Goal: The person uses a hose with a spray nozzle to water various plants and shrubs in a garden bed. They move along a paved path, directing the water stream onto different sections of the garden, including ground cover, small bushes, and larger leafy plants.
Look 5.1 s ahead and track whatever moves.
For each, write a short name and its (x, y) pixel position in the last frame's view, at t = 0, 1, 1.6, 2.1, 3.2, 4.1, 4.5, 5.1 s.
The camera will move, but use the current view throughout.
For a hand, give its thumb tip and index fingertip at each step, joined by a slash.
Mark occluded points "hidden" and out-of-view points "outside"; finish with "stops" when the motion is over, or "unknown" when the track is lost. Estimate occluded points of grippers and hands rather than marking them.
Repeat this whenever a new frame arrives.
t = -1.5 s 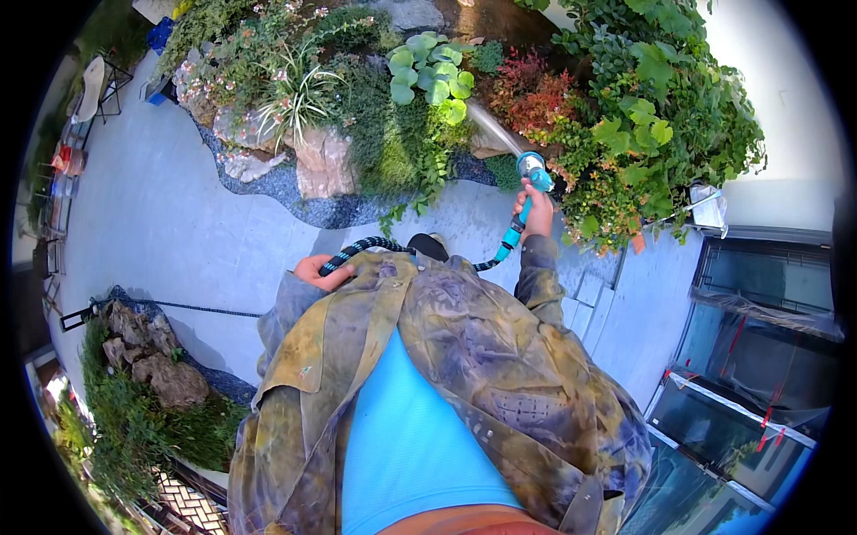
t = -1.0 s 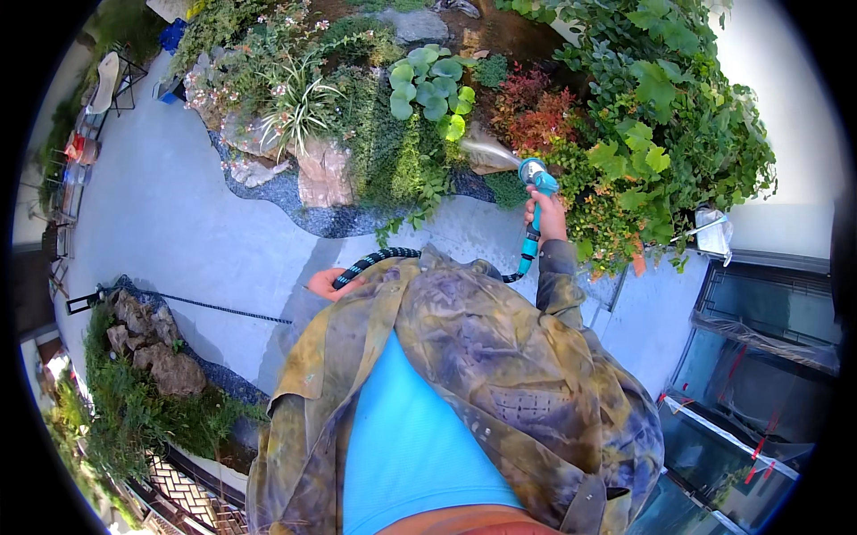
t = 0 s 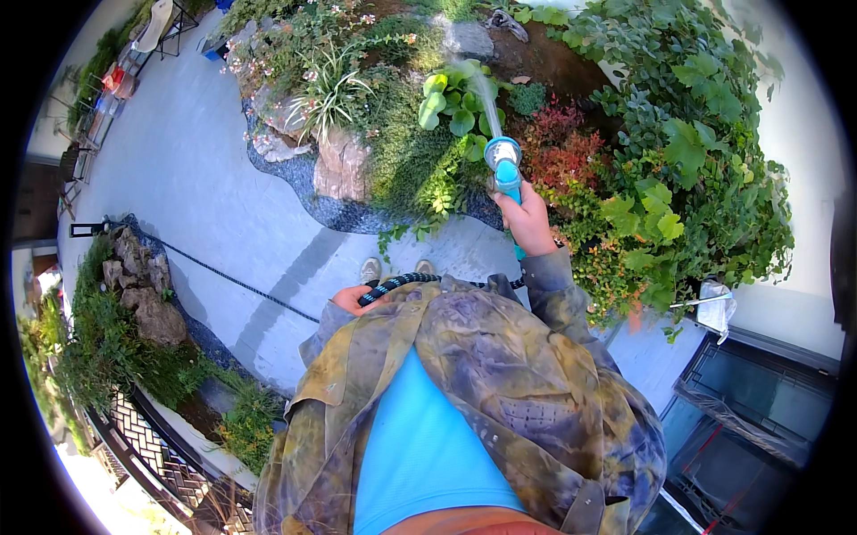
turquoise spray nozzle: (506, 170) (495, 179) (490, 173) (507, 176) (565, 144) (566, 160) (518, 180) (490, 194)
right hand: (498, 198)/(501, 197) (490, 212)/(492, 208) (489, 201)/(491, 198) (503, 202)/(506, 202) (559, 162)/(554, 157) (559, 178)/(554, 173) (519, 202)/(516, 200) (492, 214)/(493, 213)

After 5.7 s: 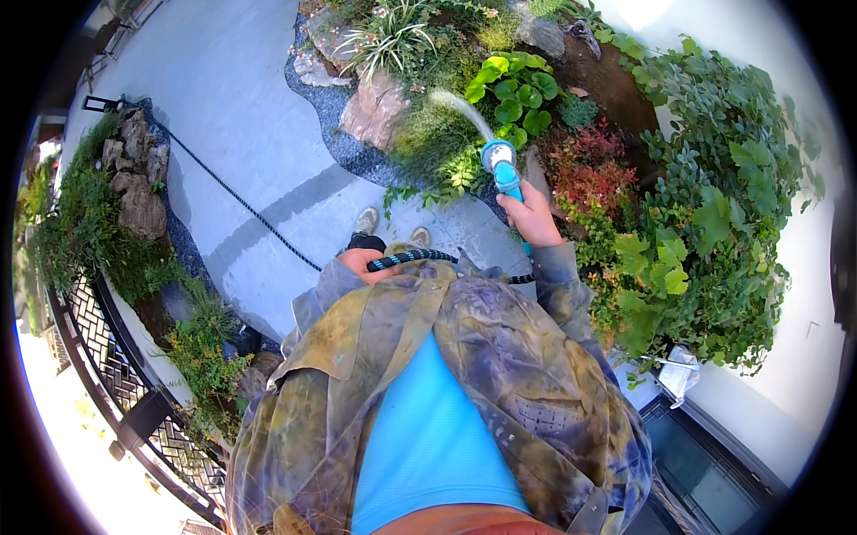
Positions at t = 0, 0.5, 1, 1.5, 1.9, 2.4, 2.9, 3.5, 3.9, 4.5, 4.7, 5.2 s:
turquoise spray nozzle: (503, 170) (475, 190) (478, 161) (441, 142) (422, 120) (376, 144) (379, 187) (355, 217) (352, 212) (348, 235) (387, 232) (373, 227)
black and teal garden hose: (407, 255) (406, 258) (390, 244) (348, 224) (305, 219) (278, 225) (279, 242) (284, 257) (284, 257) (291, 258) stops
left hand: (393, 274)/(386, 273) (395, 276)/(387, 274) (378, 261)/(371, 261) (338, 242)/(337, 241) (299, 235)/(300, 235) (270, 240)/(271, 240) (267, 256)/(267, 255) (272, 268)/(271, 265) stops
right hand: (502, 198)/(505, 197) (486, 210)/(487, 198) (480, 188)/(480, 180) (443, 168)/(445, 161) (411, 149)/(416, 148) (366, 169)/(375, 165) (369, 211)/(377, 208) (353, 240)/(364, 236) (343, 241)/(355, 232) (348, 259)/(360, 254) (375, 252)/(388, 249) (368, 249)/(379, 247)

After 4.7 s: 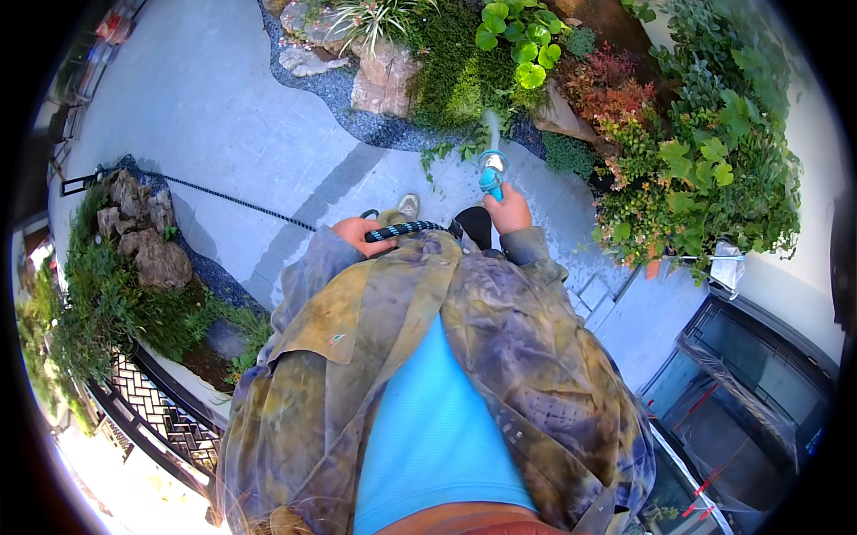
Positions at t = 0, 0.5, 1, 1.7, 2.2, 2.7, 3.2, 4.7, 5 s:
turquoise spray nozzle: (491, 175) (478, 173) (486, 174) (504, 176) (495, 177) (521, 179) (465, 186) (391, 168) (376, 151)
black and teal garden hose: (402, 229) (402, 227) (400, 228) (404, 228) (404, 225) (401, 225) (401, 228) (370, 228) (370, 229)
left hand: (391, 247)/(381, 243) (390, 245)/(383, 242) (388, 245)/(379, 243) (390, 245)/(380, 244) (388, 242)/(379, 241) (387, 243)/(381, 241) (395, 244)/(386, 239) (374, 241)/(369, 240) (374, 242)/(370, 239)
right hand: (487, 198)/(494, 193) (481, 196)/(487, 192) (485, 198)/(492, 195) (500, 195)/(505, 193) (493, 198)/(500, 197) (516, 195)/(519, 198) (472, 208)/(473, 203) (407, 185)/(407, 176) (393, 172)/(391, 164)

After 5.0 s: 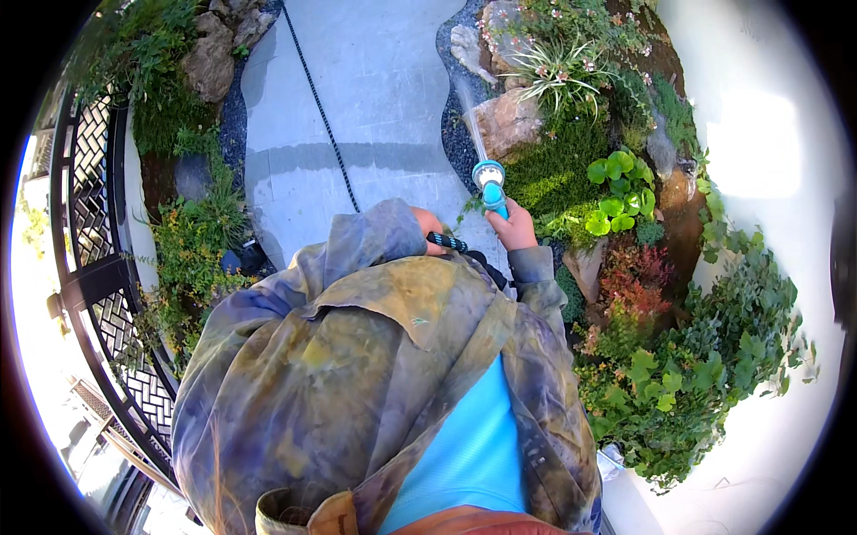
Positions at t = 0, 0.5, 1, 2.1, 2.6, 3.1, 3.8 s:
turquoise spray nozzle: (491, 189) (516, 181) (494, 182) (495, 126) (496, 131) (527, 134) (511, 147)
left hand: (443, 255)/(437, 248) (438, 253)/(434, 247) (436, 254)/(427, 248) (432, 252)/(421, 247) (433, 250)/(420, 246) (430, 246)/(414, 245) (435, 252)/(428, 249)
right hand: (489, 215)/(490, 207) (508, 202)/(511, 200) (491, 205)/(494, 201) (489, 152)/(492, 146) (493, 156)/(495, 154) (518, 155)/(521, 154) (507, 174)/(515, 163)

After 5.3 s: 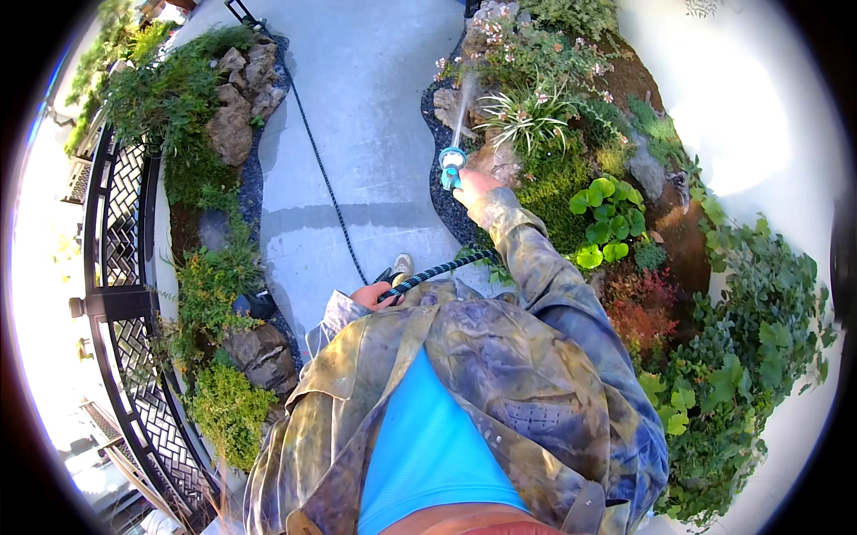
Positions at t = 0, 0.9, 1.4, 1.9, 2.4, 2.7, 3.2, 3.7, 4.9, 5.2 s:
turquoise spray nozzle: (453, 169) (456, 148) (444, 134) (424, 119) (474, 122) (461, 110) (442, 108) (481, 137) (490, 139) (450, 128)
black and teal garden hose: (420, 278) (393, 234) (372, 214) (358, 203) (351, 204) (352, 201) (342, 205) stops
left hand: (395, 299)/(398, 299) (364, 247)/(365, 249) (344, 223)/(346, 224) (332, 212)/(333, 213) (327, 209)/(326, 211) (325, 210)/(324, 212) (319, 206)/(318, 211) stops
right hand: (458, 191)/(465, 183) (456, 165)/(466, 161) (436, 155)/(450, 151) (418, 139)/(432, 130) (450, 137)/(455, 138) (439, 129)/(446, 130) (431, 127)/(440, 124) (463, 152)/(467, 153) (464, 152)/(467, 156) (429, 150)/(435, 150)

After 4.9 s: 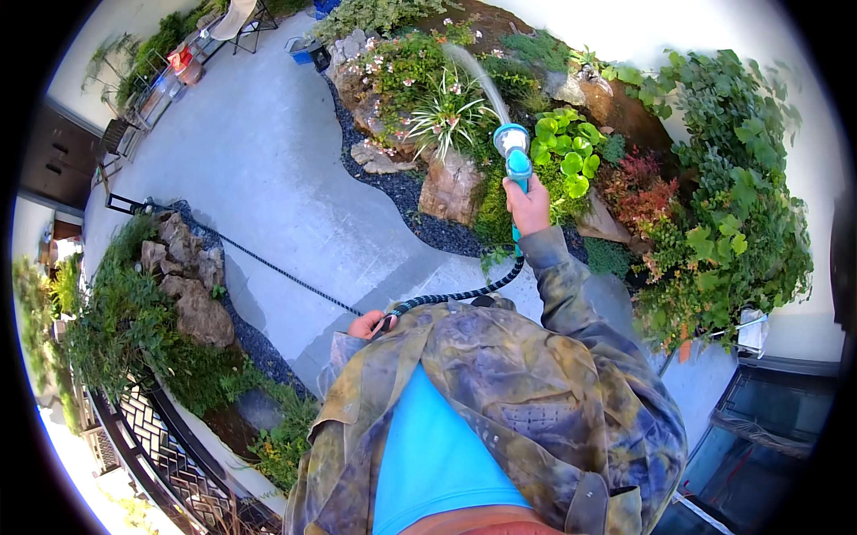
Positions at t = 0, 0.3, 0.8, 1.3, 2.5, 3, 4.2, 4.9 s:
turquoise spray nozzle: (516, 156) (477, 169) (469, 210) (482, 220) (476, 231) (466, 247) (512, 233) (643, 301)
black and teal garden hose: (422, 301) (419, 305) (410, 313) (409, 313) (405, 316) (405, 318) (416, 313) (491, 286)
left hand: (392, 319)/(389, 327) (394, 321)/(392, 330) (396, 326)/(392, 333) (399, 323)/(395, 330) (395, 326)/(389, 334) (396, 328)/(392, 334) (401, 323)/(396, 331) (454, 298)/(446, 304)
right hand: (504, 182)/(505, 184) (476, 200)/(477, 197) (476, 230)/(477, 223) (489, 240)/(491, 234) (477, 252)/(482, 249) (470, 266)/(474, 263) (511, 253)/(513, 250) (634, 300)/(634, 296)

